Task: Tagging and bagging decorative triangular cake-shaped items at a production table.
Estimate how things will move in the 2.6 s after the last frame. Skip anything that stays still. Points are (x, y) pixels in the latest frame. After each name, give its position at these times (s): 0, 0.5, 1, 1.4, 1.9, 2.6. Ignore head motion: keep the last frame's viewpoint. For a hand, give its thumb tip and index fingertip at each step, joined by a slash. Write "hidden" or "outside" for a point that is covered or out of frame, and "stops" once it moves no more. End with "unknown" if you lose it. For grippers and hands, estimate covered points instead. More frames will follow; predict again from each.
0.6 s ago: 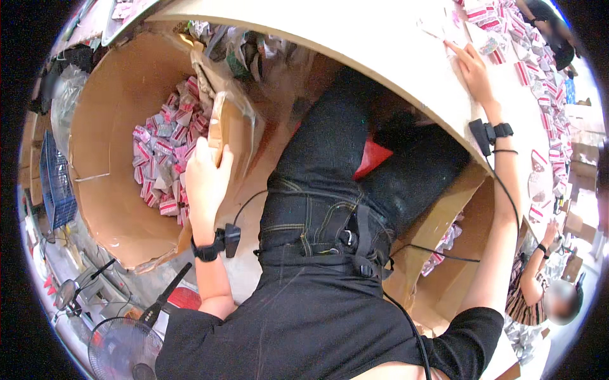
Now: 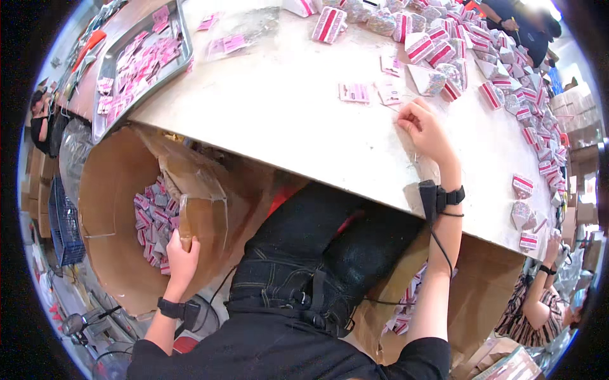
large cardboard box of packaged items: (152, 218) (140, 209) stops
pink tags in a clear packet: (354, 93) (354, 93) (354, 93) (357, 103) (370, 93) (383, 94)
left hand: (193, 238)/(187, 235) (191, 248)/(180, 234) (356, 106)/(356, 75) (369, 108)/(363, 92) (378, 95)/(373, 92) (382, 99)/(378, 94)
right hand: (402, 122)/(403, 120) (401, 130)/(402, 122) (403, 105)/(402, 96) (409, 92)/(405, 89) (393, 91)/(394, 90) (390, 94)/(389, 94)

